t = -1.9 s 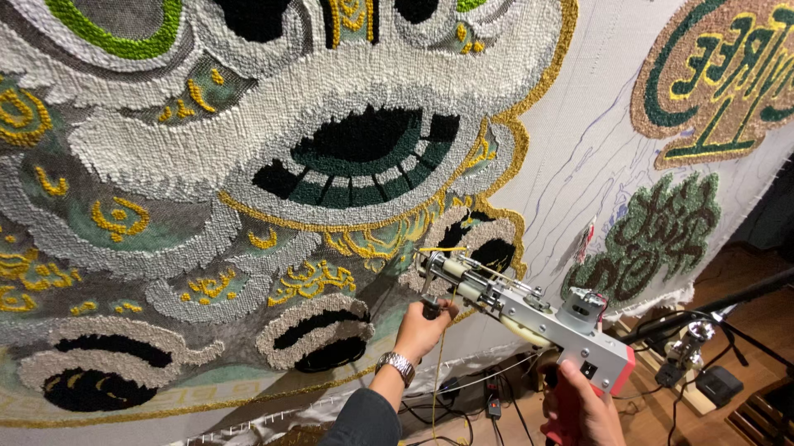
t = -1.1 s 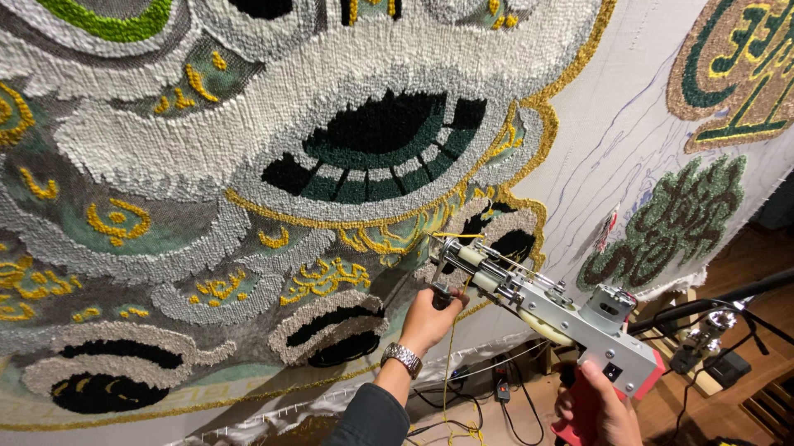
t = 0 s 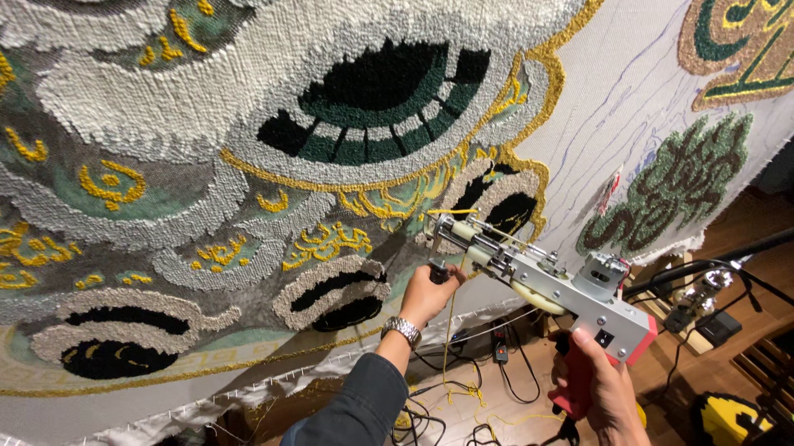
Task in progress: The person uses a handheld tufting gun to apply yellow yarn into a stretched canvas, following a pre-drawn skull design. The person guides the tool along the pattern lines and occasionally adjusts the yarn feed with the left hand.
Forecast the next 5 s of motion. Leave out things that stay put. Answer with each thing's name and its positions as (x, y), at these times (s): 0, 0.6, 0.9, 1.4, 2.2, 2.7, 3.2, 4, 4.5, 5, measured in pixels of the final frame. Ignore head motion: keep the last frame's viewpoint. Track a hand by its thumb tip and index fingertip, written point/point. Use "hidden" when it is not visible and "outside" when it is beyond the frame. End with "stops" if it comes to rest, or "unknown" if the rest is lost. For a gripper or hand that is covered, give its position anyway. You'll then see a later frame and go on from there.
silver and red tufting gun: (558, 295) (551, 300) (547, 298) (541, 297) (530, 289) (513, 281) (487, 275) (483, 275) (489, 271) (496, 267)
left hand: (463, 276)/(459, 279) (459, 281)/(451, 286) (454, 282)/(443, 288) (448, 280)/(440, 288) (442, 275)/(433, 288) (436, 263)/(425, 272) (419, 248)/(405, 261) (415, 244)/(398, 262) (417, 240)/(399, 260) (424, 238)/(406, 258)
right hand: (579, 332)/(574, 337) (572, 338)/(567, 338) (568, 337)/(563, 337) (559, 331)/(540, 339) (549, 327)/(544, 324) (516, 320)/(523, 330) (477, 318)/(468, 321) (475, 317)/(466, 328) (480, 311)/(470, 322) (485, 307)/(475, 319)

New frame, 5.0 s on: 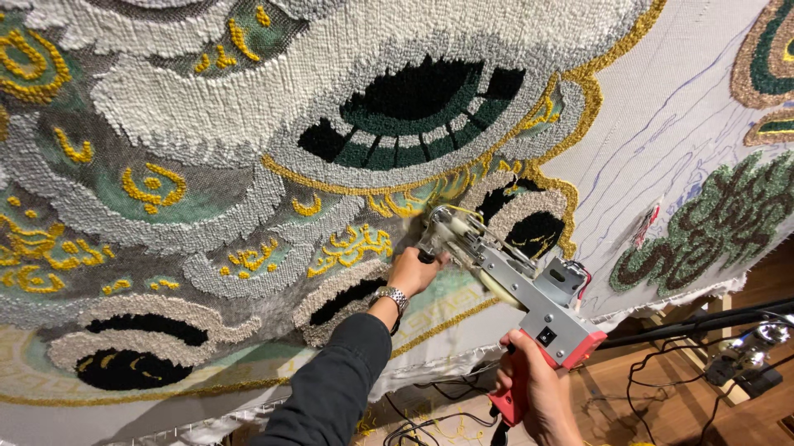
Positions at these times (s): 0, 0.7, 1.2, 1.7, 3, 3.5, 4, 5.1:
silver and red tufting gun: (524, 291) (528, 299) (548, 299) (617, 321) (585, 328) (573, 324) (570, 317) (513, 290)
left hand: (448, 257)/(427, 276) (457, 256)/(438, 275) (466, 264)/(465, 245) (513, 285)/(509, 291) (443, 271)/(434, 244) (485, 296)/(481, 295) (487, 299)/(479, 302) (446, 268)/(432, 276)
right hand: (514, 333)/(503, 344) (516, 343)/(514, 350) (548, 342)/(545, 347) (637, 381)/(612, 370) (602, 381)/(571, 374) (595, 379)/(564, 375) (593, 370)/(560, 369) (513, 340)/(515, 348)

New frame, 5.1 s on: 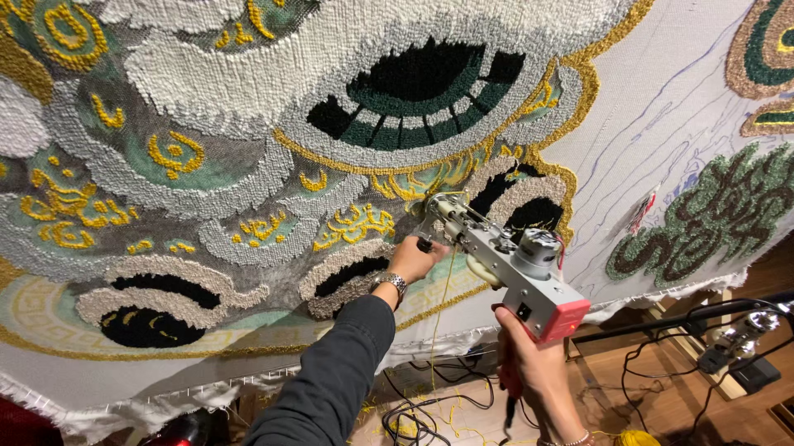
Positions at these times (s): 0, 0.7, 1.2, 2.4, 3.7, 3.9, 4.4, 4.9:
silver and red tufting gun: (509, 270) (517, 272) (517, 273) (584, 278) (621, 294) (619, 293) (601, 300) (587, 302)
left hand: (447, 250)/(434, 257) (440, 240)/(424, 250) (450, 234)/(439, 247) (494, 264)/(499, 263) (431, 212)/(427, 214) (437, 221)/(431, 224) (438, 193)/(427, 189) (479, 283)/(482, 255)
right hand: (502, 313)/(504, 322) (510, 310)/(495, 319) (507, 311)/(505, 322) (610, 326)/(607, 329) (635, 345)/(603, 333) (632, 342)/(603, 338) (617, 354)/(584, 344) (606, 355)/(581, 355)

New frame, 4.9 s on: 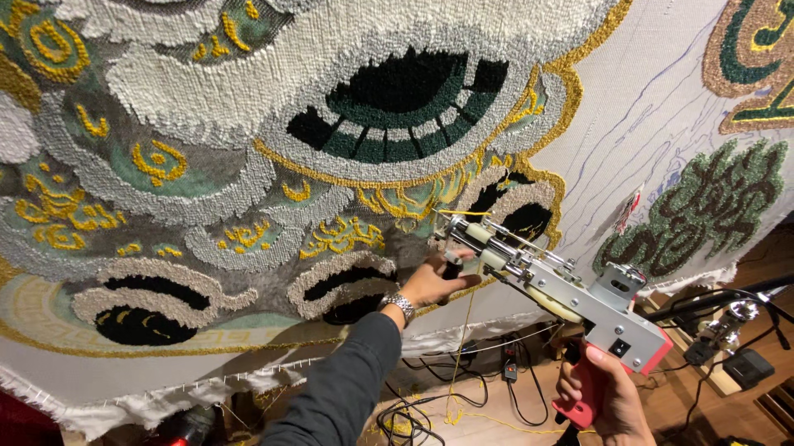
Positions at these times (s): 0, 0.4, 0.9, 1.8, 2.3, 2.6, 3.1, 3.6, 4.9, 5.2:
silver and red tufting gun: (573, 300) (564, 291) (557, 288) (541, 275) (509, 252) (490, 249) (488, 252) (487, 254) (554, 269) (571, 276)
left hand: (469, 282)/(472, 254) (472, 272)/(472, 275) (463, 279)/(459, 284) (452, 258)/(447, 262) (439, 239)/(436, 238) (435, 228)/(432, 233) (440, 228)/(439, 221) (425, 225)/(425, 216) (463, 251)/(445, 232) (473, 250)/(475, 247)
right hand: (591, 352)/(568, 353) (582, 340)/(570, 345) (574, 339)/(541, 335) (557, 322)/(530, 322) (509, 303)/(510, 293) (489, 301)/(501, 275) (479, 303)/(489, 280) (478, 304)/(481, 308) (576, 324)/(548, 320) (591, 330)/(569, 328)

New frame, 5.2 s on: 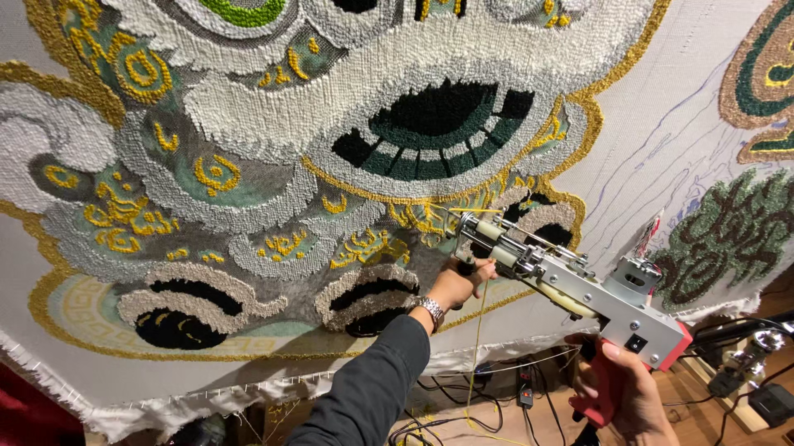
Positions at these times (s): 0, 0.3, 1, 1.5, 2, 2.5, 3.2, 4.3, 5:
silver and red tufting gun: (588, 295) (597, 294) (594, 291) (588, 292) (580, 299) (576, 299) (567, 289) (575, 294) (567, 288)
left hand: (492, 267)/(494, 265) (499, 262)/(493, 261) (430, 211)/(424, 210) (445, 247)/(435, 245) (491, 282)/(491, 276) (491, 289)/(484, 289) (486, 278)/(481, 285) stops
right hand: (608, 347)/(586, 345) (616, 350)/(573, 340) (611, 343)/(569, 333) (608, 342)/(568, 334) (602, 347)/(586, 347) (598, 345)/(578, 344) (590, 333)/(557, 333) (600, 341)/(572, 341) (589, 332)/(558, 332)

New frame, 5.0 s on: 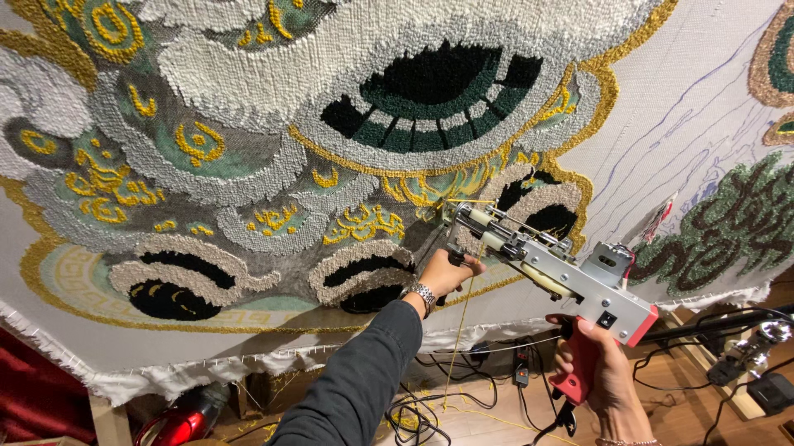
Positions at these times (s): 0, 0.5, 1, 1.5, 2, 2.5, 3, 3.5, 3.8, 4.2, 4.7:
silver and red tufting gun: (564, 276) (534, 266) (513, 259) (506, 263) (509, 267) (509, 268) (506, 270) (507, 272) (510, 269) (509, 265) (514, 261)
left hand: (485, 267)/(473, 271) (457, 251)/(453, 251) (447, 237)/(439, 255) (449, 234)/(440, 251) (435, 229)/(445, 238) (447, 231)/(451, 246) (454, 230)/(447, 251) (456, 228)/(440, 245) (459, 227)/(431, 233) (455, 225)/(433, 241) (443, 238)/(436, 250)
right hand: (584, 324)/(553, 322) (534, 311)/(529, 308) (513, 312)/(528, 296) (506, 320)/(524, 317) (523, 321)/(538, 303) (519, 322)/(528, 286) (521, 327)/(531, 279) (521, 328)/(534, 277) (524, 325)/(536, 270) (524, 321)/(533, 270) (519, 313)/(534, 291)

